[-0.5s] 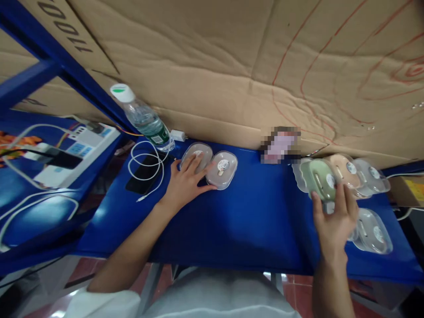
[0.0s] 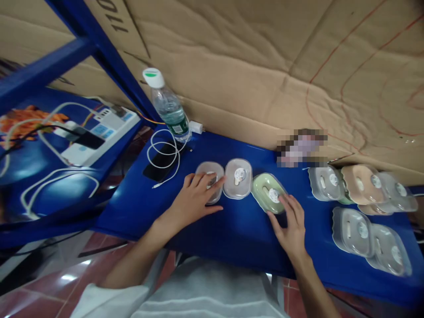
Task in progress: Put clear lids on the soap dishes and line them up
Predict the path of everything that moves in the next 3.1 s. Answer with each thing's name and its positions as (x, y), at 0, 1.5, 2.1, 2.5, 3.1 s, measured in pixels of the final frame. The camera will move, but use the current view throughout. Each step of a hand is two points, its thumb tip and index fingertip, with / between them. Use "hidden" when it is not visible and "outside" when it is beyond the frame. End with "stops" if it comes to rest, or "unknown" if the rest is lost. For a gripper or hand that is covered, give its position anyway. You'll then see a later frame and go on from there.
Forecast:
green soap dish: (269, 193) hidden (261, 193) (264, 194) (257, 218)
clear lid with sticker: (209, 178) hidden (203, 154) stops
clear lid with sticker: (238, 177) (234, 179) (232, 151) stops
clear lid with sticker: (270, 193) hidden (263, 191) (265, 191) (258, 169)
left hand: (217, 205)/(225, 179) (217, 169)/(222, 161) (207, 186)/(214, 168) (205, 200)/(210, 188) (203, 204)/(210, 196)
right hand: (270, 212)/(280, 197) (234, 198)/(237, 173) (254, 191)/(250, 169) (269, 212)/(263, 182) (259, 187)/(257, 168)

